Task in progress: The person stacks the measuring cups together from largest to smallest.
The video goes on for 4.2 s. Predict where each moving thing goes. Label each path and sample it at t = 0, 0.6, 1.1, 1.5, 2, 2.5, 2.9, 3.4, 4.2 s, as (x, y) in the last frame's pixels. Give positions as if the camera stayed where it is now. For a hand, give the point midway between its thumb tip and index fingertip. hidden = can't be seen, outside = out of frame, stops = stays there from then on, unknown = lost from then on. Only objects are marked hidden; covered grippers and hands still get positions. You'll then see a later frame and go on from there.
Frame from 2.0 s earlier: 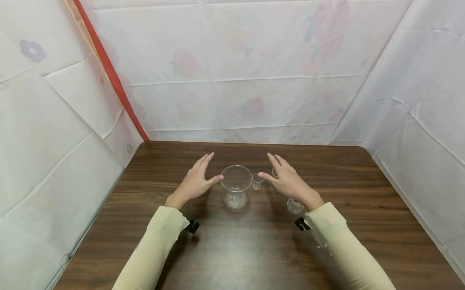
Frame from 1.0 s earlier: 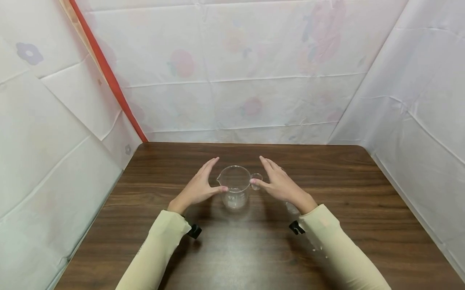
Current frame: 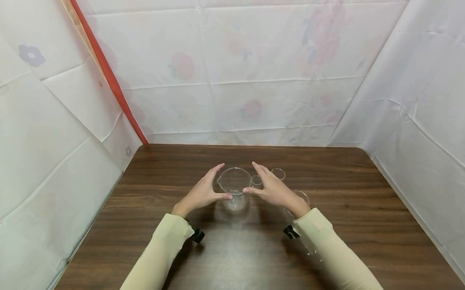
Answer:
large clear glass beaker: (235, 188) (235, 188) (235, 188) (235, 188) (235, 189) (234, 189) (236, 188) (240, 191) (249, 199)
left hand: (222, 181) (224, 183) (224, 184) (225, 184) (225, 184) (225, 184) (227, 184) (230, 187) (240, 195)
right hand: (242, 176) (239, 180) (235, 183) (235, 183) (234, 184) (234, 184) (235, 184) (239, 186) (249, 195)

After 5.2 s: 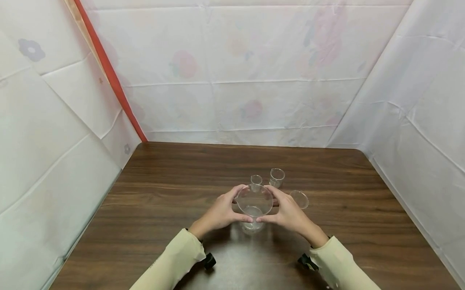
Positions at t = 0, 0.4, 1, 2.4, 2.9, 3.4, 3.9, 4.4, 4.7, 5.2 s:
right hand: (255, 204) (255, 206) (255, 207) (265, 195) (275, 188) (282, 187) (287, 190) (290, 195) (289, 198) (289, 199)

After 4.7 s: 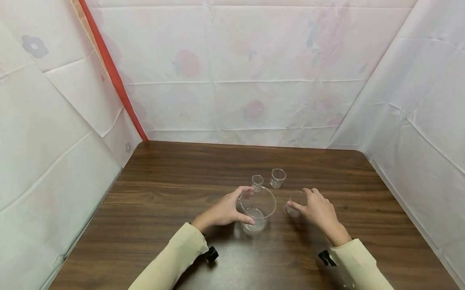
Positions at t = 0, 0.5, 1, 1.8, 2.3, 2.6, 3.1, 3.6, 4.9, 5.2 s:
medium clear glass beaker: (296, 204) (296, 204) (296, 204) (297, 204) (297, 204) (297, 202) (298, 200) (299, 196) (299, 186) (300, 184)
right hand: (291, 198) (290, 199) (290, 200) (290, 200) (291, 199) (291, 197) (293, 194) (294, 192) (292, 181) (292, 179)

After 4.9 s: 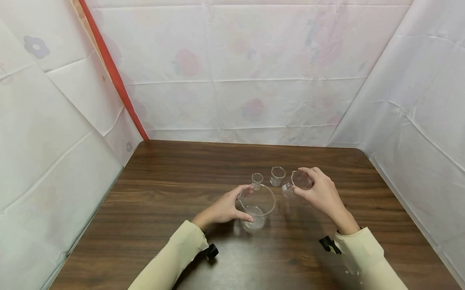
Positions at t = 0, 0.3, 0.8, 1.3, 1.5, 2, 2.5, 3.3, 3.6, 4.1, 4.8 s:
medium clear glass beaker: (297, 184) (297, 182) (296, 178) (291, 177) (289, 176) (282, 177) (277, 178) (270, 183) (268, 186) (265, 189) (261, 193)
right hand: (291, 179) (291, 177) (289, 174) (285, 173) (283, 173) (275, 173) (269, 175) (263, 180) (260, 183) (256, 187) (253, 193)

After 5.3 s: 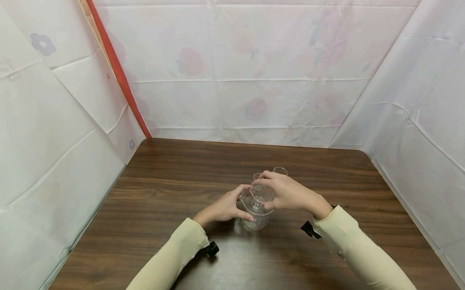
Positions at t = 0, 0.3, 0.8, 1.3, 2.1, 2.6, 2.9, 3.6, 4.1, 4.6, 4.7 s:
medium clear glass beaker: (261, 197) (260, 199) (258, 201) (257, 205) (256, 209) stops
right hand: (253, 197) (250, 198) (249, 200) (248, 205) (248, 207) (246, 209) (247, 209) (248, 210) (242, 205) (244, 191) (245, 189)

